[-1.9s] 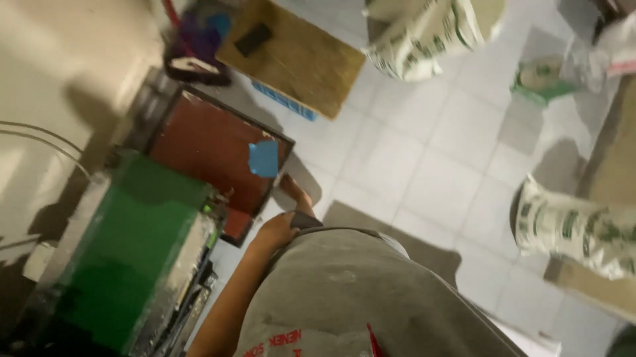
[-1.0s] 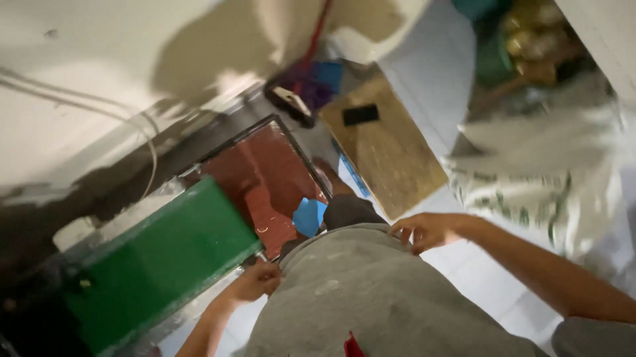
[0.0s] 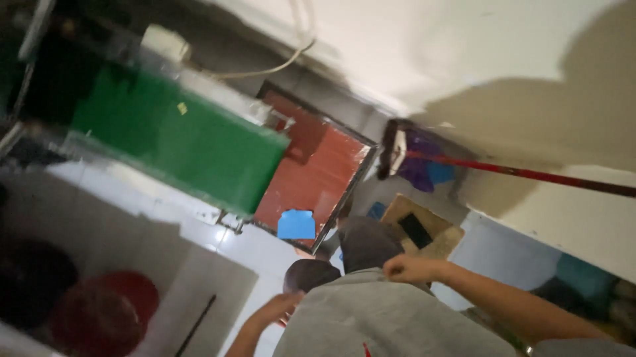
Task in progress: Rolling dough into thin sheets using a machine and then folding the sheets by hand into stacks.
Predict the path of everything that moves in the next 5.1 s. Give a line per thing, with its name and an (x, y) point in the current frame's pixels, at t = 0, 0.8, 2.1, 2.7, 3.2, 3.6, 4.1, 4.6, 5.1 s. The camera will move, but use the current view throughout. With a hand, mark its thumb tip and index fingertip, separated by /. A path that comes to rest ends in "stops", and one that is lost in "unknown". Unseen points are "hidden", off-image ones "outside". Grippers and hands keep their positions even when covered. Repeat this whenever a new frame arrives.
blue plastic dough scraper: (296, 225) (296, 225) (296, 225) (296, 225) (296, 225) (296, 231) (301, 148) (281, 180) (278, 201)
left hand: (298, 295)/(298, 308) (313, 288)/(285, 277) (311, 261)/(307, 259) (304, 242)/(295, 236) (274, 228)/(265, 230) stops
right hand: (386, 284)/(394, 281) (334, 228)/(331, 200) (327, 233)/(326, 228) (318, 220)/(312, 218) (296, 204)/(299, 198) (304, 225)/(304, 211) (311, 147)/(310, 144) (293, 170)/(290, 171) (296, 192)/(289, 192)

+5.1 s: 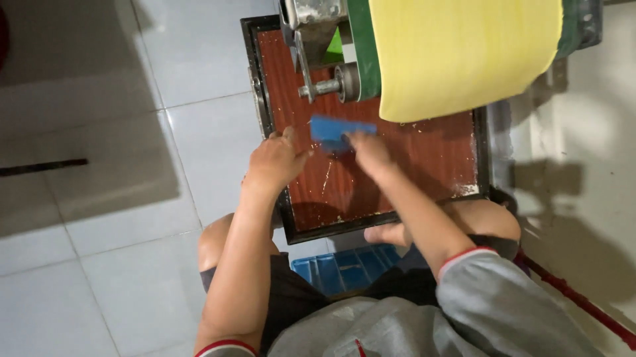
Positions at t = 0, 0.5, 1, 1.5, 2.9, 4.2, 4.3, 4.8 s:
blue plastic dough scraper: (338, 132) (430, 112) (335, 170) (335, 192) (360, 198) (327, 189) stops
long yellow dough sheet: (462, 55) (462, 55) (462, 55) (462, 55) (462, 55) (420, 82) (423, 78) (408, 76)
left hand: (307, 155)/(291, 144) (306, 158)/(292, 147) (308, 157)/(290, 145) (300, 159)/(284, 145) (361, 212)/(347, 177) (362, 131)/(338, 103) (368, 124)/(349, 99) (362, 134)/(344, 127)
right hand: (360, 146)/(349, 139) (426, 142)/(431, 134) (348, 186)/(350, 170) (349, 196)/(339, 193) (356, 214)/(360, 206) (458, 106)/(479, 78) (460, 100)/(478, 71) (431, 127)/(444, 122)

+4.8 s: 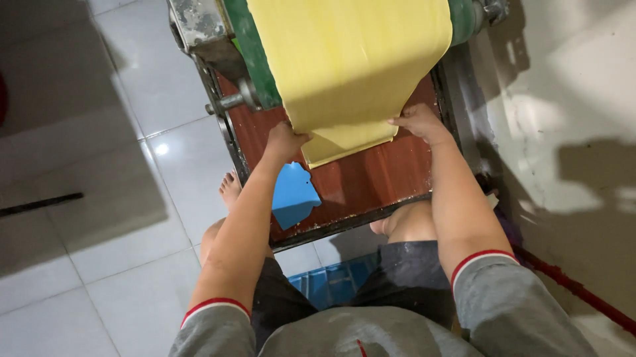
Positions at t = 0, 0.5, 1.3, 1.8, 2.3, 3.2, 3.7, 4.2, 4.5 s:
long yellow dough sheet: (348, 74) (346, 81) (340, 79) (344, 74) (352, 77) (354, 82) stops
left hand: (315, 137)/(299, 133) (311, 146)/(297, 145) (306, 161)/(302, 160) (308, 121)/(286, 123) (316, 122)/(303, 123) (317, 131)/(301, 137) (312, 145)/(302, 146) (317, 160)/(302, 146) (315, 160)/(303, 146)
right hand: (385, 122)/(402, 115) (384, 135)/(392, 134) (387, 137)/(385, 129) (391, 112)/(405, 92) (402, 90)/(409, 78) (388, 117)/(402, 122) (383, 135)/(390, 132) (381, 141)/(389, 132) (379, 148)/(387, 136)

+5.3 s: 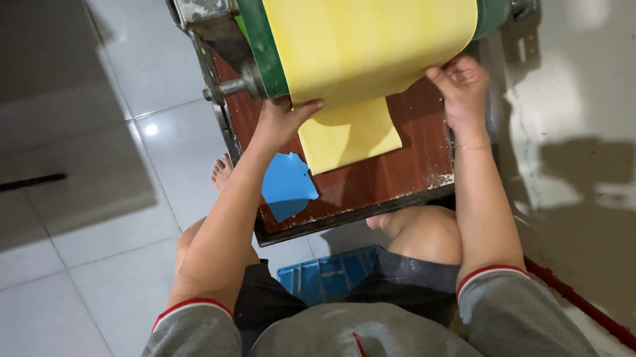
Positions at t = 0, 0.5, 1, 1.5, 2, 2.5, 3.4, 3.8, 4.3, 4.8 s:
long yellow dough sheet: (362, 73) (359, 76) (356, 81) (355, 82) (354, 80) (353, 79) (359, 82) (357, 86) stops
left hand: (322, 106)/(321, 94) (322, 125)/(311, 118) (326, 156)/(310, 146) (316, 174)/(308, 168) (309, 178)/(305, 175) (305, 135)/(280, 112) (312, 120)/(297, 124) (321, 149)/(307, 143) (321, 155)/(304, 158) (319, 166)/(304, 165)
right hand: (428, 71)/(439, 67) (398, 100)/(411, 109) (391, 125)/(397, 121) (390, 139)/(399, 130) (389, 140)/(393, 129) (387, 127)/(403, 119) (398, 102)/(402, 101) (387, 123)/(409, 127) (387, 146)/(397, 141) (389, 157)/(403, 151)

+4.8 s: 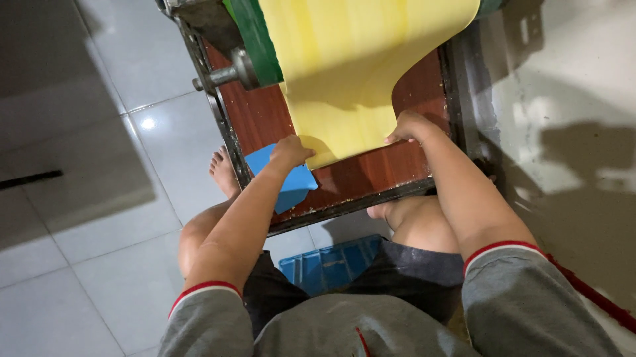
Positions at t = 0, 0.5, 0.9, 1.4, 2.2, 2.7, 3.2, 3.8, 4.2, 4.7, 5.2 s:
long yellow dough sheet: (350, 73) (349, 70) (348, 65) (353, 57) (346, 68) (339, 72) (337, 74) (339, 73) (344, 69) (348, 66) (353, 66)
left hand: (316, 155)/(301, 155) (312, 159)/(299, 152) (308, 143)/(291, 136) (318, 100)/(297, 103) (315, 105)/(314, 103) (315, 133)/(304, 133) (317, 152)/(306, 154) (311, 159)/(304, 163) (301, 125)/(283, 113) (321, 89)/(281, 103) (316, 83)/(313, 68)
right hand: (387, 144)/(401, 138) (386, 145)/(401, 136) (385, 130)/(403, 118) (406, 64)/(412, 56) (398, 90)/(395, 81) (386, 107)/(391, 111) (386, 126)/(396, 125) (387, 129)/(396, 128) (392, 120)/(403, 105) (410, 55)/(435, 46) (417, 56)/(425, 48)

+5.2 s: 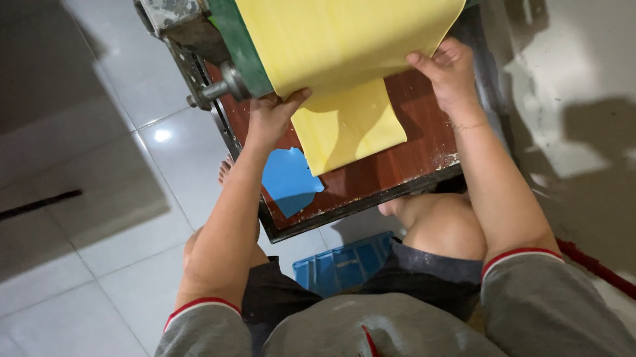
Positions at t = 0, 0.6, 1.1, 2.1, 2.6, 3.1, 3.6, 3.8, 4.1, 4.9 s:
left hand: (307, 93)/(303, 78) (320, 123)/(310, 120) (318, 112)/(308, 112) (313, 152)/(309, 158) (313, 162)/(312, 160) (314, 171)/(316, 166) (315, 105)/(294, 84) (316, 104)/(312, 96) (321, 124)/(314, 110) (328, 153)/(317, 143)
right hand: (408, 56)/(415, 47) (383, 102)/(404, 106) (391, 93)/(398, 89) (393, 135)/(400, 125) (393, 135)/(402, 131) (396, 135)/(404, 129) (392, 72)/(412, 42) (408, 59)/(420, 52) (410, 80)/(408, 66) (388, 123)/(398, 118)

